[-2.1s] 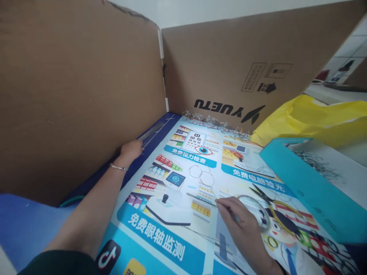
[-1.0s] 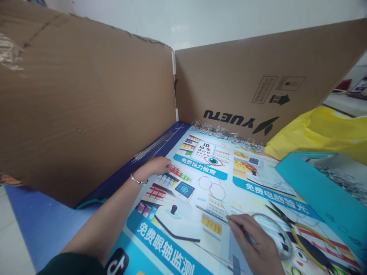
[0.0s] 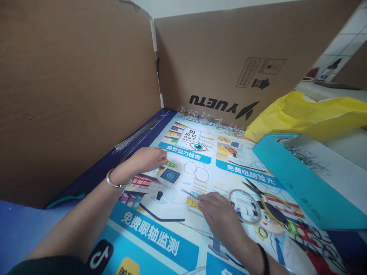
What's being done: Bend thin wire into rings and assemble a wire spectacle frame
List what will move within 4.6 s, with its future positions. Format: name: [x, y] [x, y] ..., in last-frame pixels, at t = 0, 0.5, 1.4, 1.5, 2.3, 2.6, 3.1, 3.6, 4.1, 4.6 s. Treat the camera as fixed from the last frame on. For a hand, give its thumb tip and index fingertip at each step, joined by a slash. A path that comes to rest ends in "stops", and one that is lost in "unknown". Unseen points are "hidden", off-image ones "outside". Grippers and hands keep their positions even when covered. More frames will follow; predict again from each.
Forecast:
bunch of short straight wires: [192, 196] [193, 199] [194, 203] stops
short thin wire piece: hidden hidden [204, 195] [204, 195] [205, 205] [207, 197] [201, 178] stops
left hand: [166, 161]/[162, 164] [168, 167]/[166, 167] [189, 197]/[191, 205] [187, 198]/[191, 206] [194, 205]/[194, 213] [196, 199]/[196, 205] [190, 176]/[190, 180] [187, 174]/[190, 178] [197, 178]/[197, 179] [200, 180]/[196, 180]
right hand: [204, 206]/[197, 208] [206, 208]/[200, 209] [215, 198]/[210, 198] [215, 199]/[210, 198] [212, 209]/[207, 215] [218, 203]/[212, 211] [208, 181]/[201, 184] [208, 181]/[200, 182] [202, 175]/[203, 175] [203, 176]/[203, 175]

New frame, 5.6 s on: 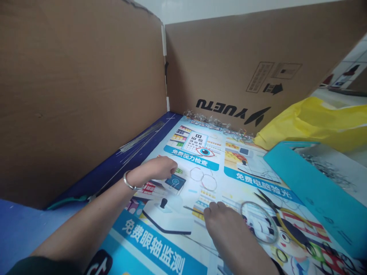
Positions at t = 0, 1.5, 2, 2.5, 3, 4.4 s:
short thin wire piece: hidden [207, 201] [208, 196] [206, 190] [208, 188] [173, 165]
left hand: [167, 172]/[170, 178] [196, 199]/[196, 204] [195, 197]/[198, 203] [194, 188]/[197, 194] [203, 189]/[203, 191] [167, 167]/[170, 170]
right hand: [221, 221]/[210, 221] [215, 206]/[214, 215] [219, 201]/[213, 208] [214, 196]/[209, 198] [211, 188]/[212, 189] [223, 223]/[211, 223]

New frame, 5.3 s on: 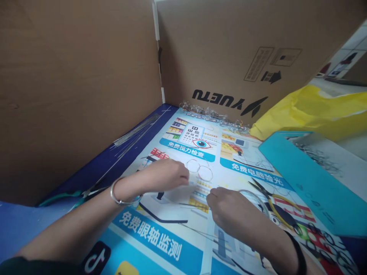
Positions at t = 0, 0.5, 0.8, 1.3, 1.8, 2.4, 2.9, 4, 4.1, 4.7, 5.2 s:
short thin wire piece: hidden [205, 196] [205, 193] [204, 188] [202, 181] [201, 181] [173, 161] hidden hidden hidden hidden
left hand: [186, 179]/[183, 185] [193, 199]/[194, 206] [197, 198]/[196, 202] [189, 190]/[192, 196] [195, 182]/[199, 183] [196, 182]/[199, 182] [165, 163]/[166, 168] [187, 191]/[187, 197] [187, 192]/[184, 197] [191, 192]/[189, 198] [188, 191]/[189, 198]
right hand: [219, 203]/[213, 210] [219, 199]/[214, 204] [217, 195]/[215, 205] [218, 194]/[209, 199] [204, 185]/[203, 187] [203, 183]/[203, 186] [219, 211]/[211, 215] [219, 203]/[209, 205] [218, 201]/[209, 204] [214, 198]/[208, 202] [209, 199]/[204, 200]

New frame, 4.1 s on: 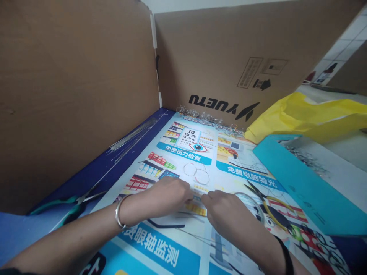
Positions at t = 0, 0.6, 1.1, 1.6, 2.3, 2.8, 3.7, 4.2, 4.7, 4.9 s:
short thin wire piece: [197, 196] [198, 193] [197, 192] [196, 192] [196, 190] [188, 189] hidden hidden hidden hidden
short thin wire piece: hidden hidden hidden hidden hidden hidden [190, 215] [199, 200] [200, 191] [200, 191]
left hand: [184, 196]/[182, 201] [188, 196]/[186, 202] [185, 195]/[186, 202] [185, 195]/[187, 202] [181, 187]/[184, 193] [177, 192]/[177, 197] [182, 208]/[177, 215] [191, 202]/[188, 208] [196, 196]/[191, 199] [195, 195]/[191, 198]
right hand: [215, 205]/[206, 208] [211, 201]/[205, 206] [206, 202]/[201, 204] [204, 201]/[200, 203] [207, 195]/[199, 199] [209, 228]/[206, 237] [197, 244]/[191, 243] [208, 210]/[202, 213] [210, 201]/[204, 204] [210, 200]/[204, 203]

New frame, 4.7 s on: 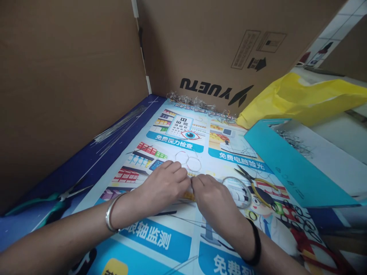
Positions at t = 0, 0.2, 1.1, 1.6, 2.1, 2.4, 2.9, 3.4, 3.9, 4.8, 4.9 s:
short thin wire piece: [191, 179] [191, 178] [190, 177] [188, 174] [189, 175] [186, 174] [162, 156] hidden hidden hidden hidden
left hand: [186, 183]/[181, 187] [185, 183]/[182, 186] [178, 179]/[179, 185] [180, 172]/[185, 176] [186, 178]/[185, 178] [177, 173]/[180, 175] [152, 160]/[154, 166] [151, 163]/[154, 167] [155, 163]/[156, 166] [180, 184]/[179, 188] [181, 183]/[179, 189]
right hand: [201, 187]/[194, 190] [201, 186]/[195, 189] [198, 181]/[192, 184] [195, 180]/[191, 181] [191, 179]/[193, 180] [191, 183]/[189, 184] [200, 200]/[196, 205] [201, 199]/[195, 203] [202, 196]/[198, 201] [202, 187]/[199, 193] [202, 186]/[198, 192]

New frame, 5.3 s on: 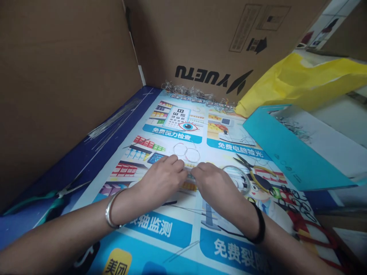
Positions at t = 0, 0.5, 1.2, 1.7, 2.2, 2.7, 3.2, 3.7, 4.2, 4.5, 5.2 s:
short thin wire piece: [190, 171] [187, 169] [186, 167] [163, 150] hidden hidden hidden hidden hidden hidden hidden
short thin wire piece: hidden hidden hidden hidden hidden hidden [190, 176] [190, 174] [187, 170] [187, 168] [185, 167]
left hand: [180, 174]/[179, 178] [174, 171]/[175, 176] [185, 170]/[184, 172] [154, 154]/[156, 159] [148, 156]/[152, 159] [164, 165]/[162, 171] [176, 180]/[176, 185] [182, 181]/[180, 184] [177, 171]/[181, 175] [185, 171]/[184, 172] [181, 171]/[180, 172]
right hand: [200, 176]/[195, 181] [196, 173]/[190, 176] [188, 170]/[191, 172] [200, 184]/[195, 189] [197, 190]/[192, 196] [200, 185]/[195, 192] [204, 180]/[198, 187] [203, 176]/[196, 183] [195, 172]/[191, 177] [187, 168]/[191, 173] [189, 171]/[188, 175]

